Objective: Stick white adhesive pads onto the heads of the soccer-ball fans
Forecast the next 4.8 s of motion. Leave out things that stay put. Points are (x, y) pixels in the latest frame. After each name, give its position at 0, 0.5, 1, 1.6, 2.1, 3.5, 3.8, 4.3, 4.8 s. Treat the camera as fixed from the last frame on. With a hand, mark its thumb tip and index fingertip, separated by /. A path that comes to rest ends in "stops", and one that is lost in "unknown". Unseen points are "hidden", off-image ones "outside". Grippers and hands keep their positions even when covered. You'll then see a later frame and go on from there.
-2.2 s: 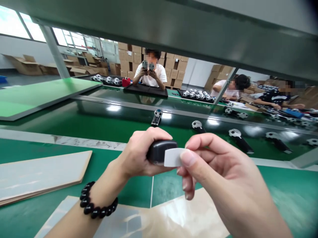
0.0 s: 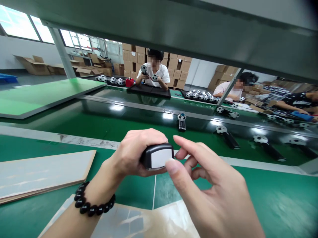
soccer-ball fan with black handle: (158, 157) (158, 158) (155, 156) (151, 154) (167, 154) (220, 144) stops
soccer-ball fan with black handle: (182, 122) (182, 122) (182, 122) (182, 122) (182, 122) (161, 134) (151, 136) (151, 144) (157, 152)
white adhesive pad: (161, 158) (164, 160) (158, 157) (154, 156) (166, 156) hidden hidden hidden hidden
left hand: (174, 169)/(169, 146) (173, 171)/(171, 149) (176, 177)/(166, 139) (168, 170)/(162, 137) unknown
right hand: (171, 158)/(166, 142) (154, 163)/(157, 153) (173, 148)/(157, 143) (168, 160)/(163, 149) (156, 159)/(154, 149) (176, 175)/(170, 166) outside unknown

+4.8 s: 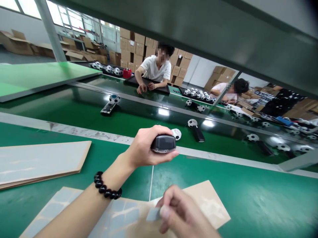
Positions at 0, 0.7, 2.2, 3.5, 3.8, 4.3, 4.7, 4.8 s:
soccer-ball fan with black handle: (163, 143) (170, 151) (170, 154) (171, 134) stops
soccer-ball fan with black handle: (175, 135) (175, 135) (175, 135) (159, 120) (154, 118) (147, 128) (154, 132) (156, 135)
white adhesive pad: (154, 214) (174, 153) (167, 158) hidden hidden hidden hidden hidden
left hand: (179, 153)/(173, 137) (184, 162)/(180, 144) (182, 172)/(179, 131) (172, 136)/(160, 125) (172, 131)/(156, 127) (160, 116)/(152, 124) (170, 140)/(162, 127) (172, 144)/(164, 129)
right hand: (166, 206)/(164, 214) (178, 148)/(184, 156) (163, 155)/(152, 141) (146, 212)/(144, 215) (139, 221)/(137, 215) (142, 223)/(135, 215) unknown

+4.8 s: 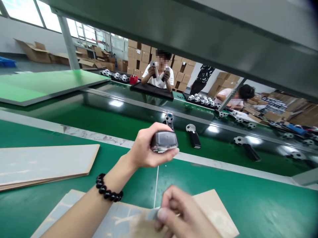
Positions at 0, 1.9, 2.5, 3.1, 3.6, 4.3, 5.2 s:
soccer-ball fan with black handle: (164, 141) (165, 161) (162, 158) (163, 151) (161, 143) (164, 143) (167, 158)
white adhesive pad: (153, 214) (171, 163) (169, 159) (171, 151) (172, 142) (174, 142) (184, 159)
right hand: (161, 197)/(168, 210) (171, 157)/(162, 151) (168, 163)/(160, 141) (177, 151)/(174, 151) (178, 146)/(171, 137) (180, 144)/(173, 137) (186, 146)/(191, 159)

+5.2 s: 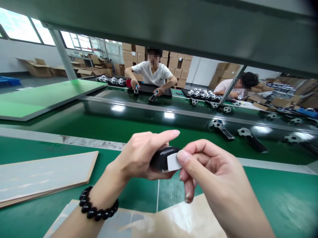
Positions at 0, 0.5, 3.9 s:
soccer-ball fan with black handle: (165, 159) (167, 156) (206, 129)
soccer-ball fan with black handle: (221, 129) (221, 129) (227, 179)
soccer-ball fan with black handle: hidden (145, 112) (142, 131)
left hand: (176, 165)/(181, 134) (177, 160)/(179, 132) (138, 108)/(140, 117)
right hand: (176, 148)/(182, 162) (175, 145)/(181, 161) (250, 189)/(243, 196)

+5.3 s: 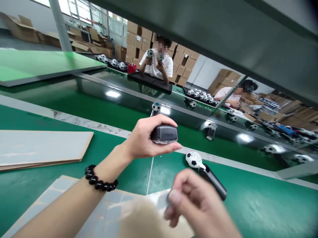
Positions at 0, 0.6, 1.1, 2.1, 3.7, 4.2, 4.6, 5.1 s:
soccer-ball fan with black handle: (164, 134) (168, 149) (168, 149) (165, 148) (165, 148) (164, 148) (157, 137) (164, 148)
white adhesive pad: hidden (177, 151) (176, 151) (173, 153) (172, 151) (172, 150) (205, 146) (174, 149)
left hand: (184, 149)/(174, 130) (185, 161)/(183, 143) (185, 162)/(183, 144) (182, 162)/(189, 130) (184, 162)/(187, 133) (182, 159)/(187, 133) (177, 157)/(178, 121) (183, 163)/(189, 126)

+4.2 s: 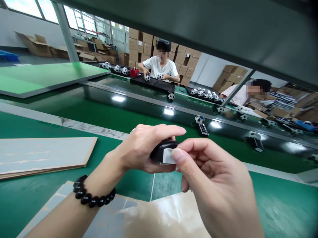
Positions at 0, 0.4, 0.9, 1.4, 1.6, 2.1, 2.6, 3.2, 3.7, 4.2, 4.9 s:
soccer-ball fan with black handle: (164, 153) (156, 141) (165, 152) (165, 152) (165, 152) (164, 152) (158, 161) (160, 155) (200, 129) stops
soccer-ball fan with black handle: (201, 126) (201, 126) (201, 126) (201, 126) (201, 126) (201, 126) (201, 126) (201, 126) (201, 126) (238, 129) hidden
white adhesive pad: (169, 156) (206, 151) (171, 155) (172, 154) (172, 154) (169, 153) (162, 165) (165, 155) hidden hidden hidden
left hand: (182, 165)/(186, 136) (177, 162)/(176, 124) (184, 169)/(187, 129) (185, 168)/(186, 129) (185, 170)/(187, 130) (182, 175)/(183, 128) (177, 194)/(161, 126) (181, 185)/(170, 111) (165, 148)/(173, 130) (157, 147)/(164, 143) (166, 137)/(167, 121)
right hand: (177, 150)/(175, 160) (200, 149)/(203, 160) (176, 143)/(175, 157) (175, 144)/(176, 156) (175, 144)/(175, 156) (208, 135)/(199, 132) (165, 153)/(149, 140) (167, 154)/(150, 137) (185, 132)/(187, 124) (240, 137)/(244, 138) (153, 229)/(149, 232)

